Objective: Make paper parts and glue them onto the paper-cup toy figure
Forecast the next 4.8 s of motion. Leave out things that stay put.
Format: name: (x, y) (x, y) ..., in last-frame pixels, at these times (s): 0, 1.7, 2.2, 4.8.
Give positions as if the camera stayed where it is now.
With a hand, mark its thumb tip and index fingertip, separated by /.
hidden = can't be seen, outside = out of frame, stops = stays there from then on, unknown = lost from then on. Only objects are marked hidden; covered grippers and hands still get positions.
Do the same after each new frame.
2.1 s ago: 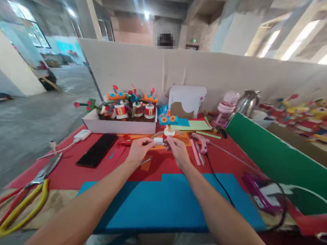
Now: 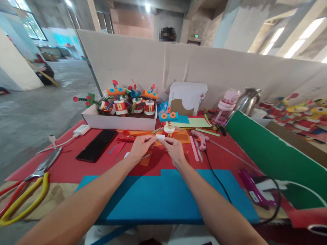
small white paper tube: (160, 137) (174, 158) (184, 168) (186, 168)
yellow-handled scissors: (37, 177) (143, 196) (155, 201) hidden
left hand: (158, 137)/(157, 144) (143, 212)/(149, 184) (147, 218)/(155, 187) unknown
right hand: (159, 139)/(157, 138) (173, 160)/(171, 158) (184, 171)/(182, 169) (183, 170)/(179, 167)

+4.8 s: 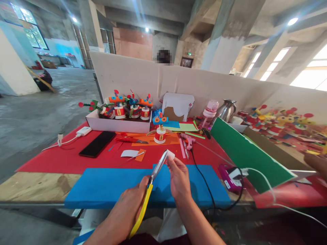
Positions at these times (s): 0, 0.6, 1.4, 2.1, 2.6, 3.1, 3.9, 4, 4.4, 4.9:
small white paper tube: (171, 155) (170, 157) (170, 158) (171, 157) (171, 157) (170, 157) (171, 159) (171, 161) stops
yellow-handled scissors: hidden (148, 185) (149, 186) (150, 186) (150, 187) (149, 189) stops
right hand: (168, 156)/(166, 156) (174, 155)/(168, 155) (173, 157)/(170, 157) (172, 158)/(168, 156) (172, 160)/(167, 158) (173, 159)/(172, 160) (172, 161)/(169, 159) (175, 160)/(171, 159) (171, 162)/(169, 162) (171, 163)/(170, 162)

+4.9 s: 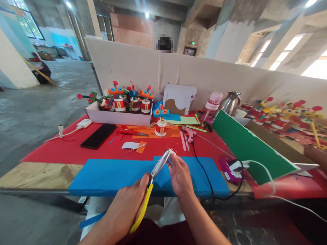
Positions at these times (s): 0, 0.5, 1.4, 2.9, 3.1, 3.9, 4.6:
small white paper tube: (172, 154) (171, 154) (171, 155) (167, 153) (156, 139) (150, 137) (153, 129)
yellow-handled scissors: (150, 181) (149, 183) (148, 182) (137, 174) (139, 164) (145, 127) (142, 125)
left hand: (141, 198)/(149, 178) (139, 198)/(148, 180) (139, 195)/(147, 178) (135, 191)/(142, 173) unknown
right hand: (172, 154)/(171, 154) (176, 152)/(174, 154) (178, 152)/(174, 155) (172, 153)/(170, 155) (160, 139)/(157, 141) (152, 132)/(153, 135) (162, 124)/(160, 129)

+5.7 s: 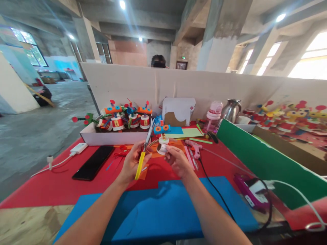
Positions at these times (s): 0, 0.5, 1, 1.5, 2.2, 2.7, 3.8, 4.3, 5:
small white paper tube: (162, 148) (158, 148) (154, 151) (152, 155) (158, 152) (156, 153) (158, 157) (180, 138) (175, 139)
yellow-handled scissors: (144, 150) (140, 146) (140, 146) (139, 147) (141, 147) (144, 150) (151, 157) (156, 160) (155, 158)
left hand: (151, 154)/(148, 143) (149, 149)/(149, 141) (150, 149)/(150, 144) (150, 155)/(146, 142) (151, 156)/(147, 141) (153, 157)/(148, 143) (154, 160)/(153, 148) (151, 164)/(156, 153) (150, 161)/(153, 152)
right hand: (167, 146)/(167, 150) (160, 150)/(160, 149) (156, 153)/(155, 153) (160, 150)/(157, 152) (157, 152)/(157, 147) (154, 156)/(154, 148) (160, 152)/(165, 160) (184, 137)/(182, 144) (179, 141)/(176, 144)

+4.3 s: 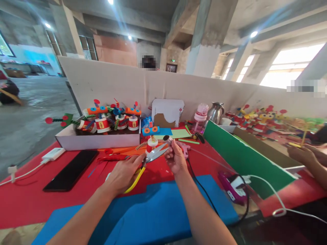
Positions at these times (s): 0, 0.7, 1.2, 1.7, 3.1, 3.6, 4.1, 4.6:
right hand: (172, 138)/(171, 145) (167, 142)/(165, 145) (167, 141)/(165, 144) (168, 141)/(165, 144) (165, 143)/(162, 145) stops

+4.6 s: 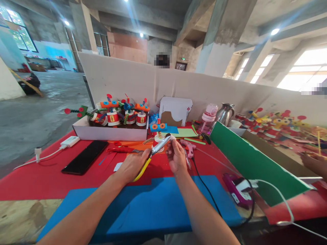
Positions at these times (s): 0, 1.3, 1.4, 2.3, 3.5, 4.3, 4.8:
small white paper tube: (171, 138) (159, 145) (156, 147) (148, 146) (150, 151) (149, 148) (147, 151)
yellow-handled scissors: (151, 154) (140, 148) (140, 146) (133, 143) (136, 144) (134, 141) (134, 143)
left hand: (145, 160)/(149, 154) (143, 150)/(142, 144) (144, 149)/(143, 143) (147, 149)/(140, 138) (150, 151)/(143, 143) (148, 148)/(143, 143) (148, 149)/(144, 148)
right hand: (172, 139)/(169, 141) (158, 147)/(161, 140) (154, 150)/(157, 142) (151, 151)/(153, 149) (152, 152)/(154, 152) stops

